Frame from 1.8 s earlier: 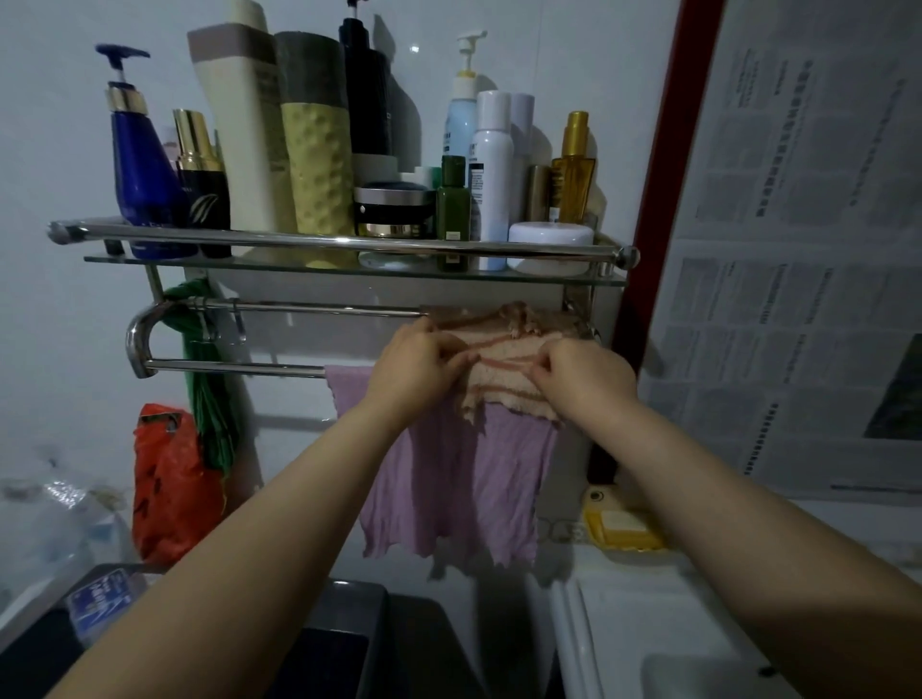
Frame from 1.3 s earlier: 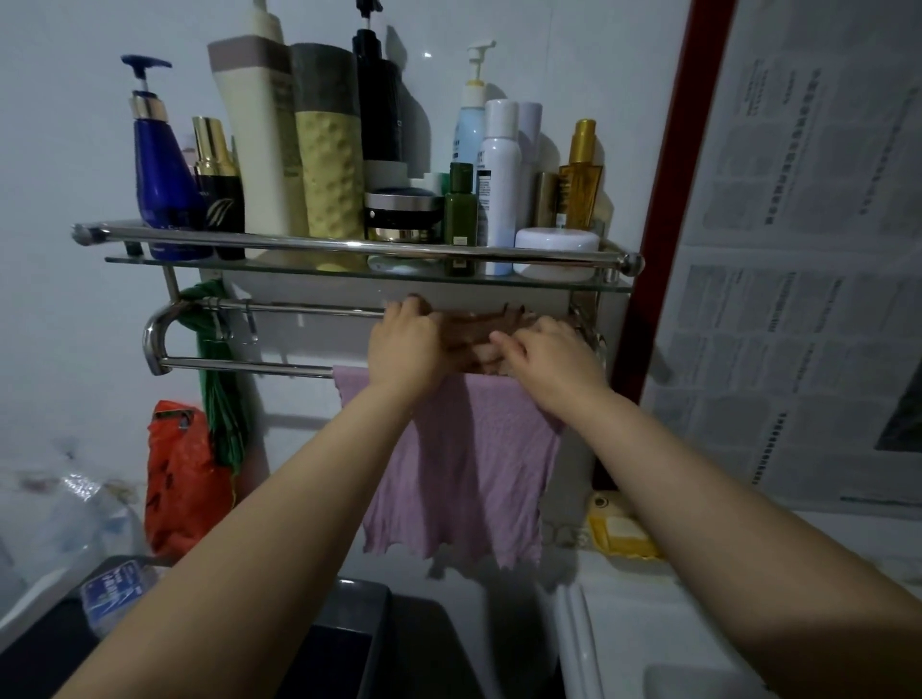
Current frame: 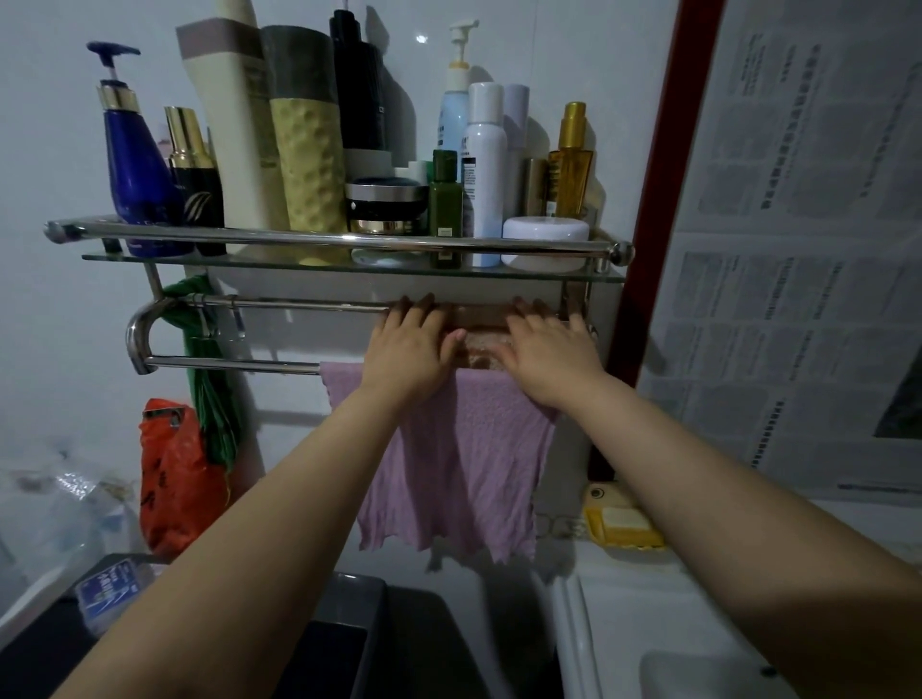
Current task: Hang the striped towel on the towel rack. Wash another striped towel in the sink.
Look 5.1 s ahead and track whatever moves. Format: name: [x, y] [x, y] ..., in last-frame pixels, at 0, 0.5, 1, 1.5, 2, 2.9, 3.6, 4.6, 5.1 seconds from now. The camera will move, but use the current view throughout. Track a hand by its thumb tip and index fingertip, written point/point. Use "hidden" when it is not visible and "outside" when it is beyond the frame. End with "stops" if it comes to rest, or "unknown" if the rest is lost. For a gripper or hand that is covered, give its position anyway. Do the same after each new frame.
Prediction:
beige towel with orange stripes: [483, 337] [496, 337] [507, 346] hidden hidden hidden hidden hidden hidden
beige towel with orange stripes: hidden hidden outside outside outside outside outside [858, 672] outside
chrome faucet lever: hidden hidden hidden [847, 593] [847, 593] hidden [829, 576] [824, 583] [856, 588]
left hand: [457, 328]/[443, 307] [495, 357]/[484, 339] [717, 551]/[712, 530] outside outside outside [821, 642]/[849, 642] [824, 618]/[835, 615] [813, 616]/[822, 632]
right hand: [487, 338]/[501, 308] [514, 362]/[520, 331] [731, 527]/[718, 517] outside outside outside [809, 577]/[813, 587] [808, 581]/[803, 612] [800, 615]/[801, 640]

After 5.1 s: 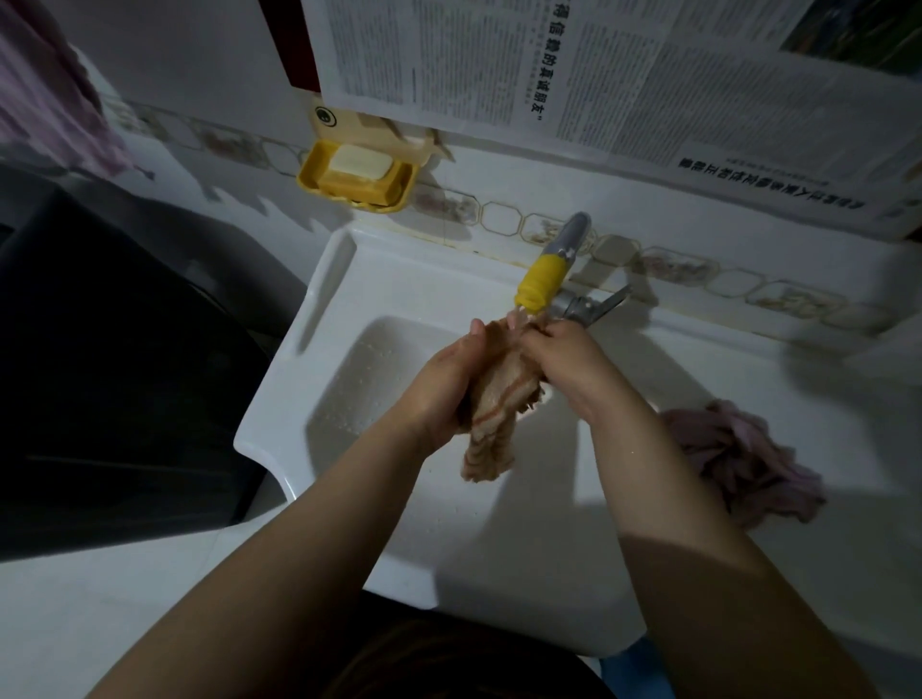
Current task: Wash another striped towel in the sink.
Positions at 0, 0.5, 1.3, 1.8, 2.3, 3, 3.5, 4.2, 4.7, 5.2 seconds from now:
beige towel with orange stripes: [500, 399] [513, 400] [494, 401] [503, 397] [500, 416] [497, 410] [502, 419] [519, 379] [511, 359] [529, 364]
left hand: [486, 317]/[516, 336] [492, 318]/[519, 355] [490, 330]/[505, 358] [485, 326]/[521, 369] [489, 326]/[510, 353] [497, 319]/[501, 350] [512, 316]/[525, 342] [490, 314]/[500, 335] [482, 281]/[488, 315] [501, 273]/[510, 310]
right hand: [509, 315]/[502, 339] [504, 304]/[500, 340] [492, 298]/[489, 330] [522, 309]/[516, 333] [484, 306]/[485, 346] [494, 346]/[493, 380] [493, 306]/[489, 346] [496, 326]/[498, 358] [515, 306]/[509, 327] [554, 258]/[540, 287]

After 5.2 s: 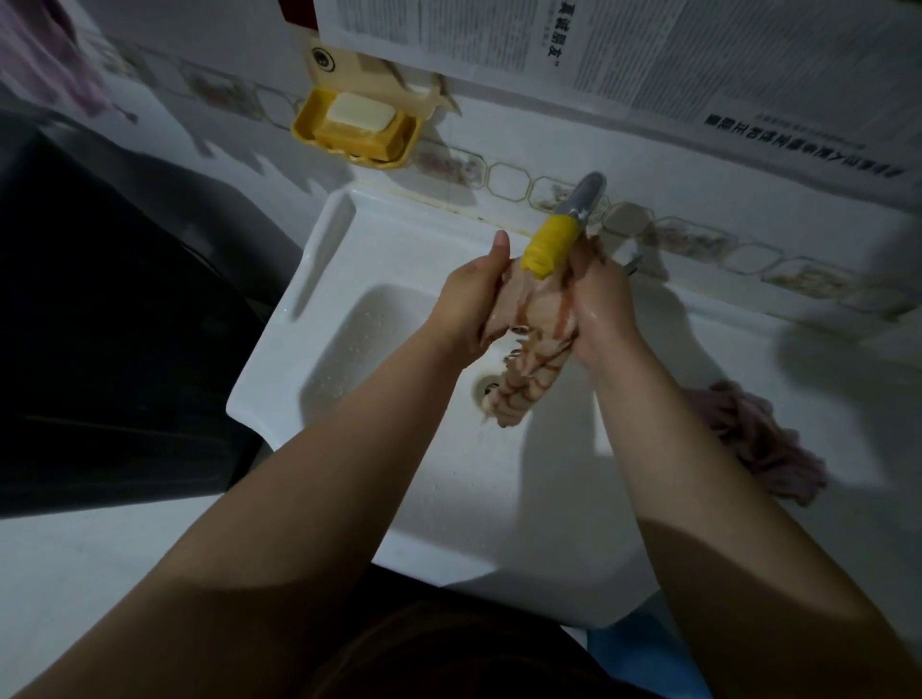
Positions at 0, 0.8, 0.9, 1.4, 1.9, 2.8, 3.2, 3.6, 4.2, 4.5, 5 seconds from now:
beige towel with orange stripes: [533, 331] [525, 357] [530, 333] [518, 352] [509, 349] [531, 351] [511, 339] [484, 374] [507, 352] [518, 341] [508, 368]
left hand: [507, 237]/[515, 278] [545, 268]/[541, 323] [525, 304]/[505, 333] [497, 241]/[516, 289] [512, 277]/[536, 311] [506, 310]/[510, 348] [475, 274]/[489, 311] [493, 281]/[509, 297] [498, 275]/[523, 336] [490, 327]/[467, 357] [511, 272]/[530, 306]
right hand: [564, 222]/[548, 253] [533, 262]/[530, 283] [546, 268]/[537, 280] [528, 263]/[519, 285] [519, 261]/[523, 290] [565, 239]/[537, 274] [547, 247]/[530, 279] [492, 263]/[486, 304] [546, 277]/[544, 288] [582, 250]/[543, 274] [520, 263]/[524, 294]

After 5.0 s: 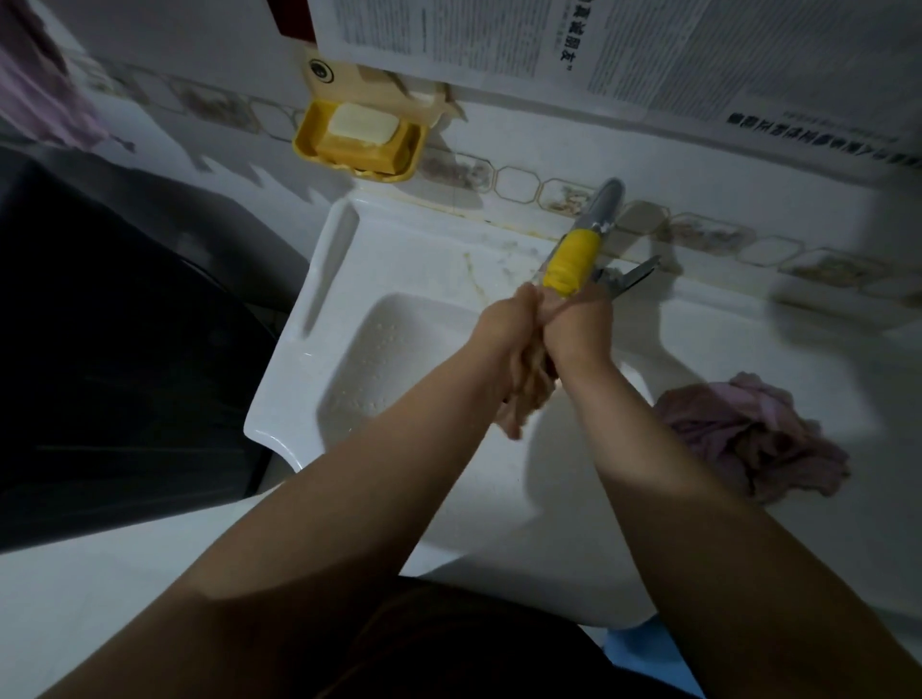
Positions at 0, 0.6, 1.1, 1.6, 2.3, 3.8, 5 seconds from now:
beige towel with orange stripes: [527, 378] [519, 377] [524, 346] [512, 315] [512, 375] [541, 376] [550, 364]
left hand: [526, 280]/[546, 313] [528, 295]/[494, 351] [502, 323]/[492, 342] [481, 274]/[501, 289] [518, 275]/[529, 301] [525, 295]/[539, 312] [558, 286]/[566, 327]
right hand: [535, 271]/[540, 302] [532, 324]/[572, 317] [554, 311]/[545, 325] [545, 288]/[542, 301] [521, 253]/[512, 297] [547, 272]/[535, 300] [559, 266]/[551, 295]

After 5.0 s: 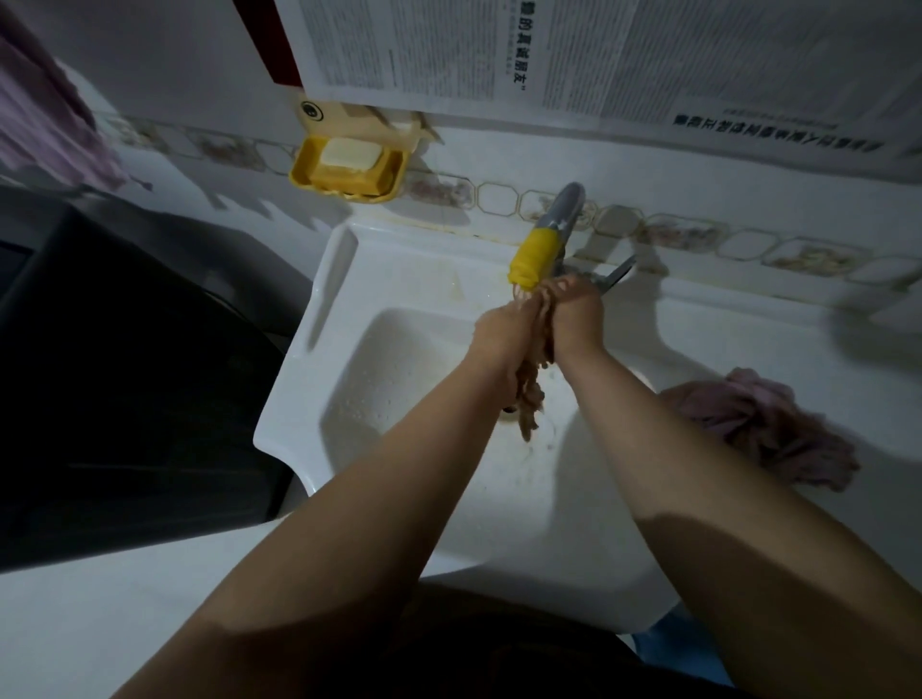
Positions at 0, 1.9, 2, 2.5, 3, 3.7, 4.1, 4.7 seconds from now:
beige towel with orange stripes: [534, 363] [510, 355] [504, 337] [484, 398] [499, 385] [497, 356] [526, 381] [496, 369]
left hand: [536, 287]/[546, 326] [513, 315]/[523, 355] [481, 314]/[479, 360] [488, 343]/[502, 339] [473, 352]/[507, 385] [450, 332]/[464, 338] [492, 311]/[530, 341] [478, 314]/[477, 330]
right hand: [539, 270]/[533, 297] [541, 258]/[533, 280] [534, 280]/[527, 291] [527, 363]/[499, 399] [500, 332]/[485, 342] [529, 305]/[523, 318] [514, 281]/[509, 314] [525, 313]/[481, 353]

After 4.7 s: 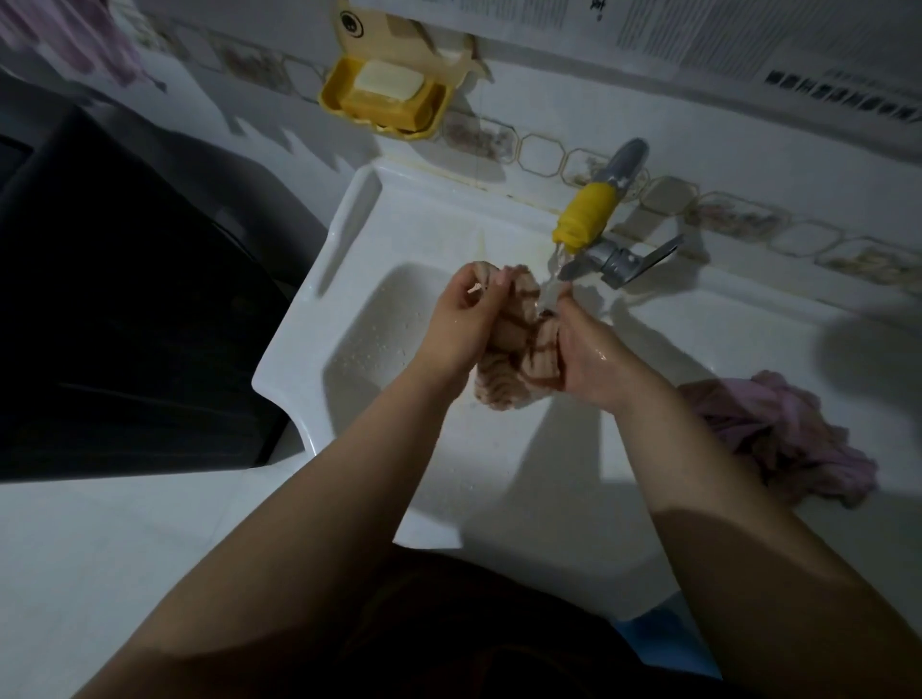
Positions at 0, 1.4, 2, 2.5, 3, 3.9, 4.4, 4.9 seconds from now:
beige towel with orange stripes: [517, 339] [524, 361] [533, 350] [528, 317] [530, 375] [503, 320] [536, 279] [544, 325]
left hand: [508, 276]/[504, 293] [504, 277]/[523, 265] [521, 231]/[540, 207] [494, 316]/[519, 378] [534, 301]/[552, 333] [463, 326]/[449, 322] unknown
right hand: [556, 282]/[501, 320] [536, 262]/[533, 284] [508, 324]/[509, 310] [602, 231]/[602, 226] [542, 260]/[531, 278] [548, 302]/[559, 312] [500, 277]/[516, 256] [585, 233]/[579, 260]

